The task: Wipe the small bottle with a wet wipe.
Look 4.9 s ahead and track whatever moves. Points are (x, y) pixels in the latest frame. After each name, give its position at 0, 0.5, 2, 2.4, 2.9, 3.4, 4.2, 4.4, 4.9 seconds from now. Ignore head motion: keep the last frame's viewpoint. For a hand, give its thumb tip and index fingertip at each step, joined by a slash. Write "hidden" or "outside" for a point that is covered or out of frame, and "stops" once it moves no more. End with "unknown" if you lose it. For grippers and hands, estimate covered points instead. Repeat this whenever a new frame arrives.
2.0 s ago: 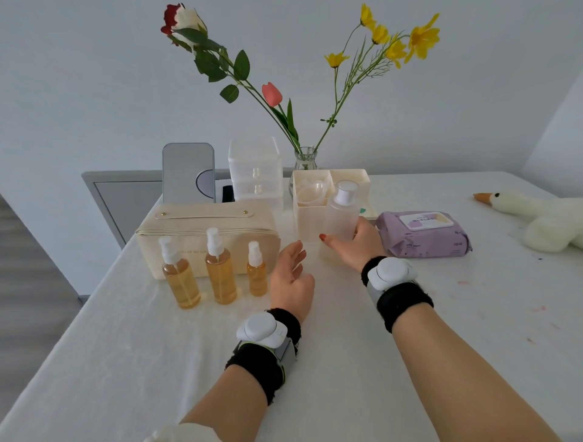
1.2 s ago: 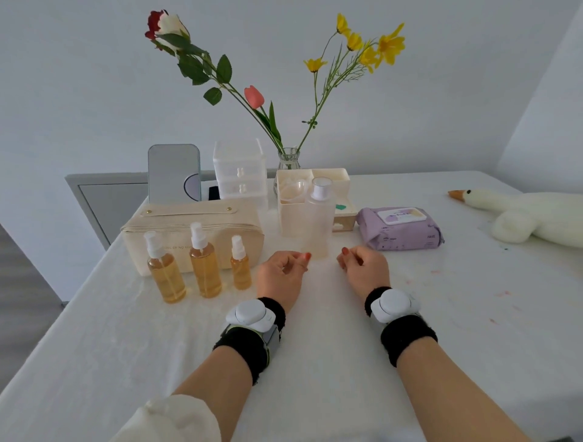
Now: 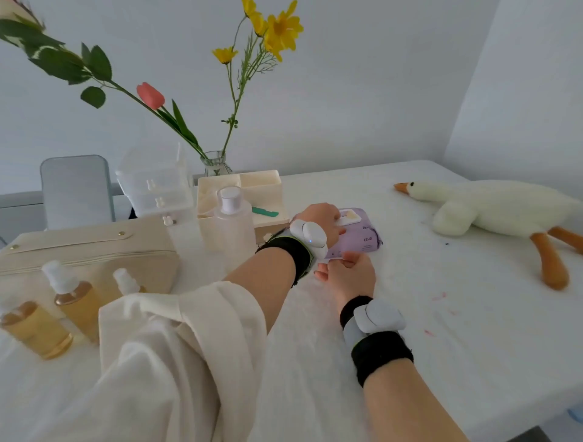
purple wet wipe pack: (348, 234) (349, 235) (331, 250) (333, 251) (332, 261) (332, 264) stops
left hand: (341, 227)/(333, 224) (327, 221)/(328, 222) (312, 224)/(325, 222) (321, 228)/(327, 218) (331, 224)/(329, 230) (334, 241)/(338, 237) (335, 241)/(344, 233) (336, 239)/(339, 235) (335, 239)/(336, 241)
right hand: (336, 267)/(341, 256) (327, 263)/(338, 252) (354, 223)/(344, 217) (360, 221)/(348, 211) (358, 225)/(340, 213) (346, 235)/(334, 224) stops

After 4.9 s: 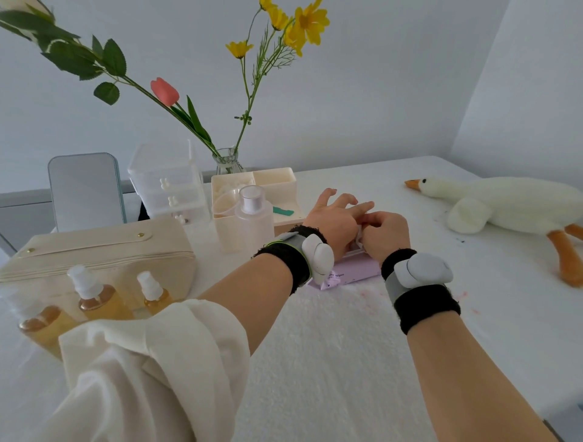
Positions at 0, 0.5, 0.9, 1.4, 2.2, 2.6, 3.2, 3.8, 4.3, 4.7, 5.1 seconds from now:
purple wet wipe pack: (348, 264) (348, 263) (348, 260) (343, 262) (345, 261) (345, 261) (345, 261) (342, 261) (333, 259) (340, 267) (340, 267)
white wet wipe: hidden (358, 229) (357, 226) (347, 221) (346, 211) (342, 209) (351, 211) (368, 268) (353, 292) (307, 282) (240, 310)
left hand: (355, 239)/(355, 240) (343, 225)/(344, 232) (337, 215)/(343, 221) (336, 234)/(335, 224) (324, 203)/(331, 204) (314, 206)/(325, 195) (336, 214)/(330, 224) (315, 239)/(319, 214) (302, 252)/(313, 223) (263, 284)/(271, 267) (230, 286)/(241, 313)
right hand: (367, 235)/(352, 222) (373, 227)/(358, 222) (369, 225)/(359, 218) (365, 208)/(356, 208) (350, 194)/(352, 197) (346, 200)/(354, 209) (369, 187)/(360, 185) (366, 237)/(365, 233) (351, 256)/(333, 241) (287, 264)/(285, 255) (231, 266)/(235, 270)

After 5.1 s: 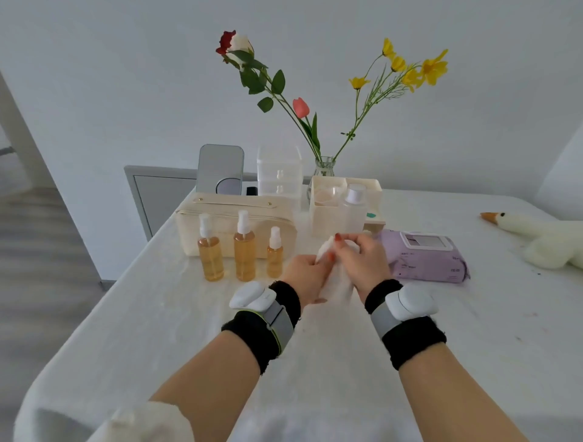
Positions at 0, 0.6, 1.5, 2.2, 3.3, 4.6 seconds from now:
white wet wipe: (335, 271) (328, 274) (333, 270) (316, 271) (286, 247) (325, 245)
small amber spray bottle: (274, 254) (274, 254) (274, 254) (274, 254) (274, 254) (313, 241)
left hand: (333, 250)/(335, 275) (314, 265)/(327, 269) (303, 244)/(320, 271) (288, 240)/(324, 254) (281, 279)/(276, 265) (313, 223)/(309, 239)
right hand: (335, 237)/(337, 240) (330, 256)/(330, 263) (362, 246)/(346, 256) (321, 273)/(320, 282) (290, 240)/(297, 259) (307, 249)/(317, 248)

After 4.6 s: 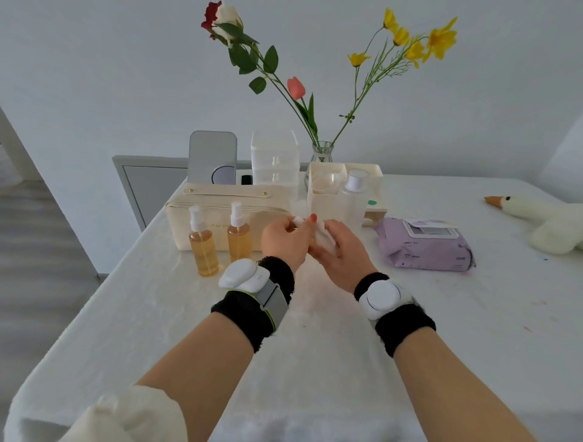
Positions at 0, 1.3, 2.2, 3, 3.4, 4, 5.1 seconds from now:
white wet wipe: (324, 237) (343, 267) (331, 233) (343, 224) (332, 227) (333, 227) (320, 245)
small amber spray bottle: (312, 232) (335, 241) (323, 234) (346, 229) (339, 231) (333, 248) (306, 235)
left hand: (312, 213)/(307, 230) (320, 220)/(328, 224) (315, 204)/(305, 224) (307, 251)/(315, 237) (341, 261)/(326, 245) (324, 262)/(339, 258) (304, 258)/(318, 243)
right hand: (305, 241)/(316, 240) (352, 231)/(341, 249) (323, 231)/(321, 242) (330, 222)/(329, 225) (350, 214)/(329, 226) (344, 209)/(330, 223) (309, 244)/(310, 243)

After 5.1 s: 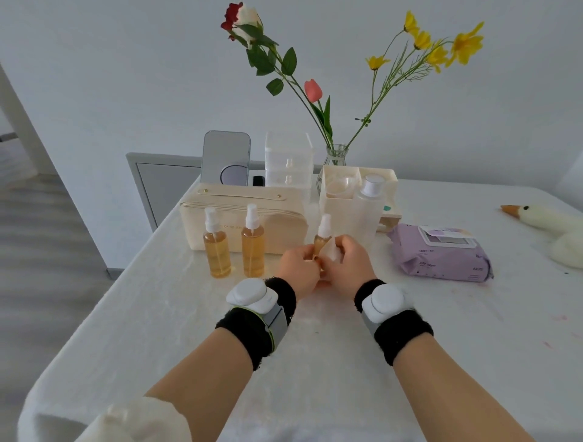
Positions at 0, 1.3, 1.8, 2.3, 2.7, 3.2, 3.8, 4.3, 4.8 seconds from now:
white wet wipe: (333, 250) (253, 217) (306, 190) (302, 205) (300, 227) (317, 233) (339, 235) (332, 227) (263, 232)
tall amber spray bottle: (252, 244) (248, 247) (293, 228) (303, 223) (293, 210) (296, 219) (289, 238) (301, 250) (301, 248)
right hand: (322, 248)/(324, 248) (235, 224)/(255, 219) (291, 192)/(303, 208) (286, 200)/(290, 208) (280, 234)/(286, 231) (299, 226)/(301, 248) (336, 231)/(339, 242) (342, 221)/(338, 233) (276, 223)/(268, 230)

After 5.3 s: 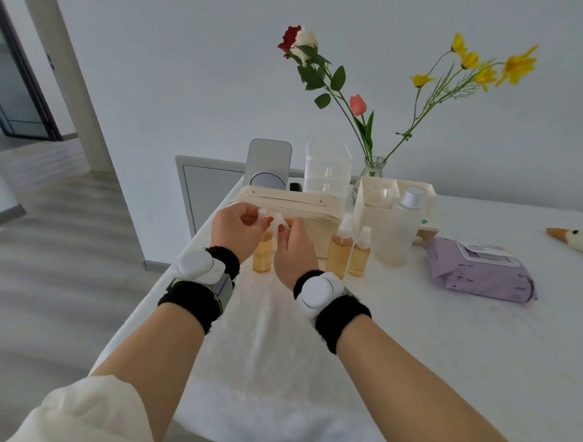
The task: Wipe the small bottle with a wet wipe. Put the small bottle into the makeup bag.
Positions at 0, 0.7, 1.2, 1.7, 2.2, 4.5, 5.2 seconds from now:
white wet wipe: (279, 225) (306, 241) (296, 268) (322, 301) (374, 297) hidden hidden
tall amber spray bottle: (262, 246) (301, 261) (297, 245) (302, 268) (311, 284) stops
left hand: (268, 215)/(267, 216) (294, 217)/(303, 217) (283, 209)/(296, 207) (293, 228)/(301, 224) (310, 236)/(307, 204) (529, 342)/(548, 347) (407, 240)/(437, 231)
right hand: (281, 223)/(279, 227) (309, 224)/(292, 239) (292, 247)/(287, 271) (321, 289)/(335, 307) (374, 303)/(369, 296) outside (406, 283)/(410, 267)

